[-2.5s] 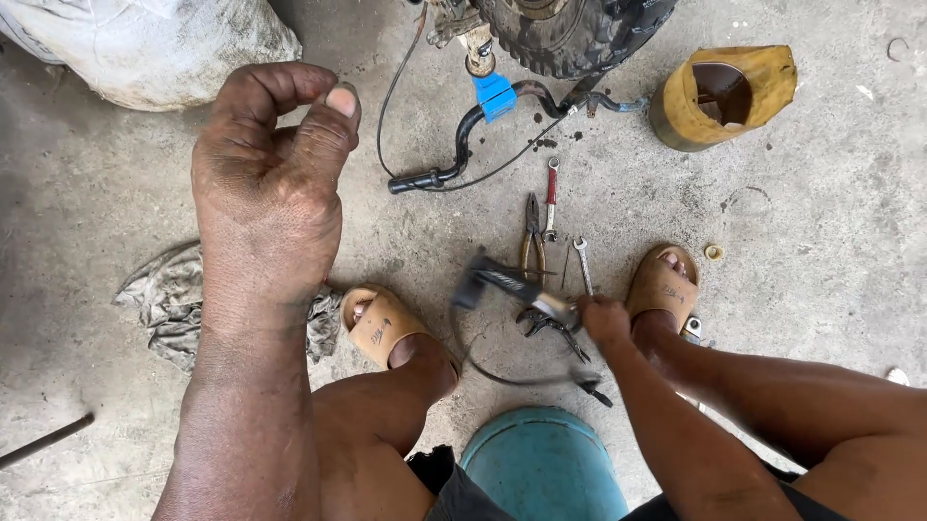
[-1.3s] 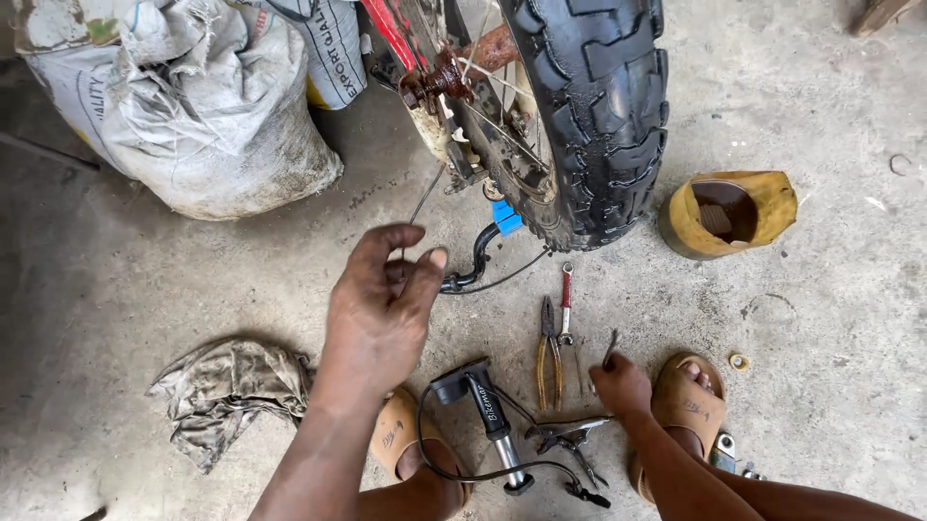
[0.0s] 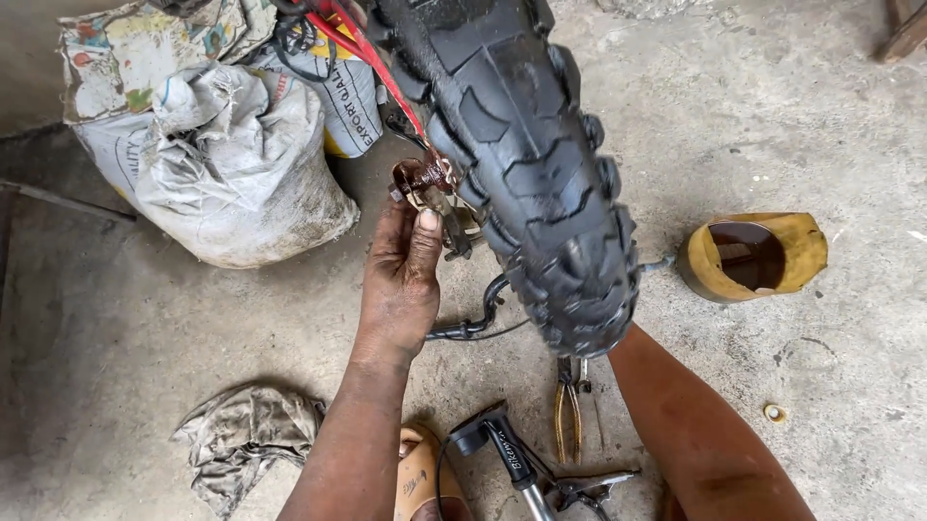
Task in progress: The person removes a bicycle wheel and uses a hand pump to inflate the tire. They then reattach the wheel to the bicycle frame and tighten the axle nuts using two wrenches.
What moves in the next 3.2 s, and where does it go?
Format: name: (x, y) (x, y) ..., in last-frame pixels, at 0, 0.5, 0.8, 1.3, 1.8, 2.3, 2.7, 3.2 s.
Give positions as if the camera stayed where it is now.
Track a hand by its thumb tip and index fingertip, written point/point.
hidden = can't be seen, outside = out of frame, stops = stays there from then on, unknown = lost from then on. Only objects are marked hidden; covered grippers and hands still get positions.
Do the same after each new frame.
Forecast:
silver combination wrench: hidden hidden hidden (857, 278) (693, 249) (605, 245) (582, 246) (584, 258)
bicycle wheel with knobby black tire: (507, 159) (507, 159) (507, 159) (496, 245) (492, 271) (477, 326) stops
left hand: (428, 212)/(416, 171) (416, 272)/(406, 223) (410, 321)/(372, 251) (573, 482)/(483, 373) (582, 503)/(503, 379) (366, 285)/(369, 240) (395, 256)/(396, 242) (407, 253)/(413, 243)
right hand: (515, 278)/(537, 257) (554, 320)/(552, 277) (566, 327)/(575, 289) (853, 251)/(813, 240) (666, 249)/(663, 267) (620, 251)/(585, 255) (590, 272)/(583, 253) (574, 284)/(573, 242)

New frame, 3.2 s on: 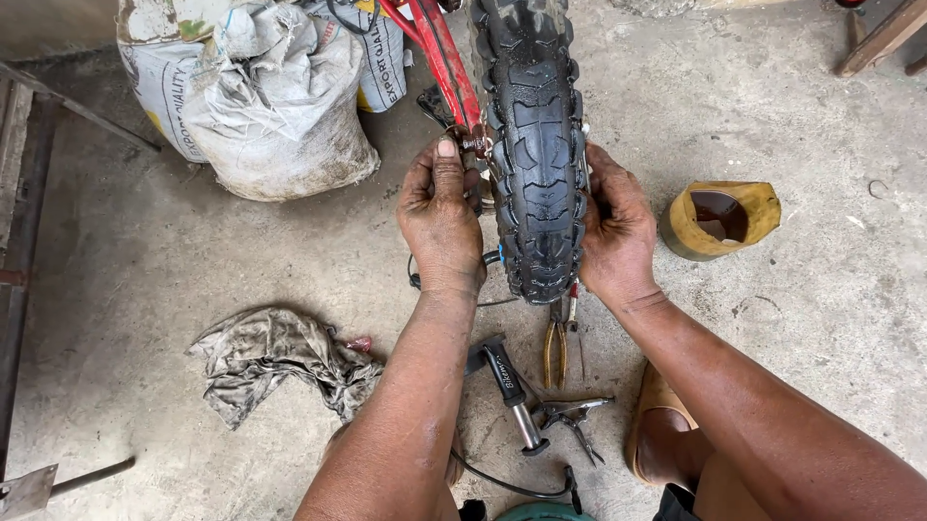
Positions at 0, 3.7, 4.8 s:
silver combination wrench: (587, 166) (838, 213) (491, 333)
metal locking pliers: (568, 414) (670, 436) (431, 292)
left hand: (453, 144)/(455, 141) (635, 438)/(653, 420) (482, 313)/(465, 253)
right hand: (577, 186)/(582, 144) (776, 244)/(765, 215) (467, 384)/(471, 380)

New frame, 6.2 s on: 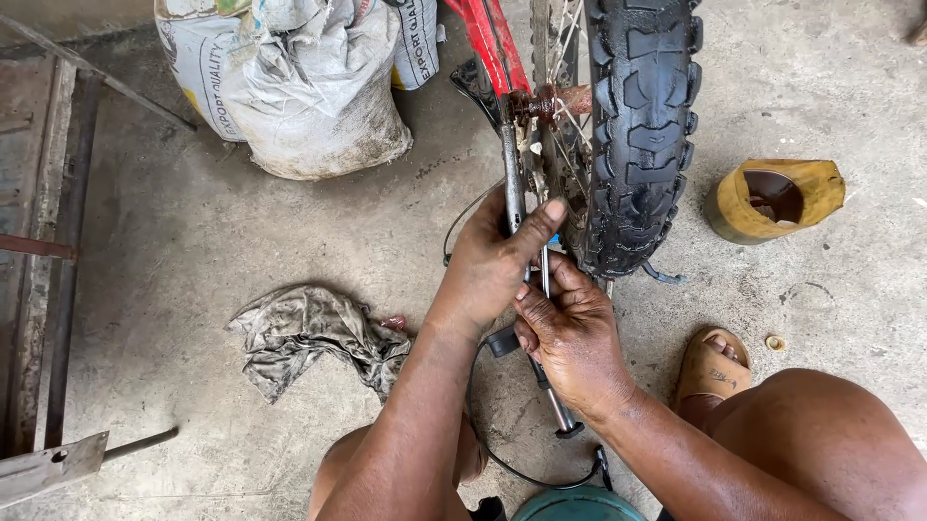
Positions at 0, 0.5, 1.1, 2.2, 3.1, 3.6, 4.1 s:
silver combination wrench: (545, 263) (547, 265) (541, 278) (538, 283) (542, 295) (624, 346) (792, 184)
metal locking pliers: (513, 195) (508, 191) (513, 191) (506, 187) (509, 183) (505, 180) (504, 174)
left hand: (563, 198)/(532, 178) (533, 189)/(520, 184) (534, 219)/(505, 159) (528, 201)/(497, 155) (530, 189)/(499, 148) (529, 192)/(487, 144) (531, 172)/(483, 123)
right hand: (513, 282)/(514, 253) (512, 307)/(514, 296) (510, 299)/(516, 301) (518, 299)/(516, 311) (529, 295)/(520, 317) (661, 362)/(623, 352) (792, 226)/(789, 231)

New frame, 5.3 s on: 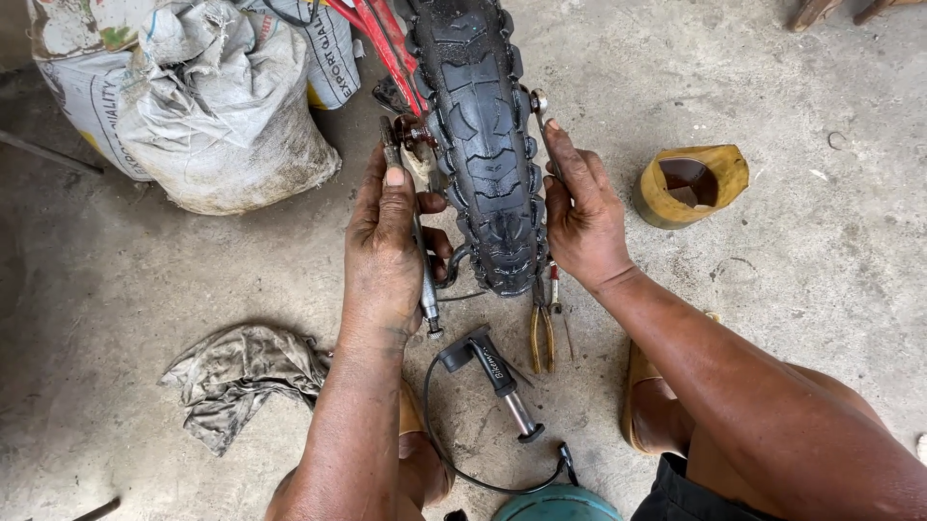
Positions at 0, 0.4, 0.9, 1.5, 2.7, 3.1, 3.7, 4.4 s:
silver combination wrench: (550, 149) (547, 145) (547, 149) (589, 159) (606, 84) (584, 47) (568, 20) (647, 170)
metal locking pliers: (414, 232) (414, 228) (416, 228) (407, 185) (407, 186) (406, 187) (405, 183) (404, 192)
left hand: (395, 171)/(385, 152) (395, 166)/(387, 149) (402, 169)/(387, 146) (420, 176)/(386, 133) (416, 190)/(395, 148) (413, 181)/(387, 135) (415, 191)/(388, 142) (416, 189)/(392, 143)
right hand: (549, 172)/(546, 125) (546, 172)/(544, 121) (547, 171)/(545, 116) (611, 218)/(601, 163) (630, 57)/(625, 41) (531, 140)/(524, 130) outside (653, 190)/(608, 214)

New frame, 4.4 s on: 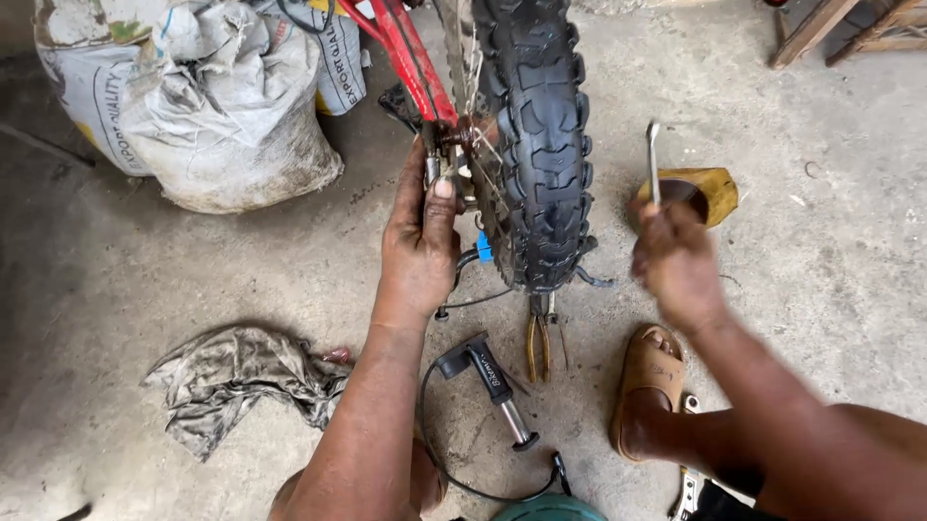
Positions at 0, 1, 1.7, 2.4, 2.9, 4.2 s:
silver combination wrench: (655, 181) (577, 167) (620, 158) (603, 218) hidden (695, 321)
metal locking pliers: (433, 188) (433, 189) (430, 187) (437, 185) (435, 185) (429, 210)
left hand: (447, 185)/(423, 142) (443, 182)/(423, 145) (438, 187)/(418, 143) (446, 190)/(415, 142) (445, 190)/(417, 145) (454, 228)/(426, 169)
right hand: (660, 200)/(616, 221) (572, 192)/(572, 160) (614, 189)/(607, 152) (611, 236)/(601, 250) (593, 10)/(586, 2) (643, 225)/(623, 210)

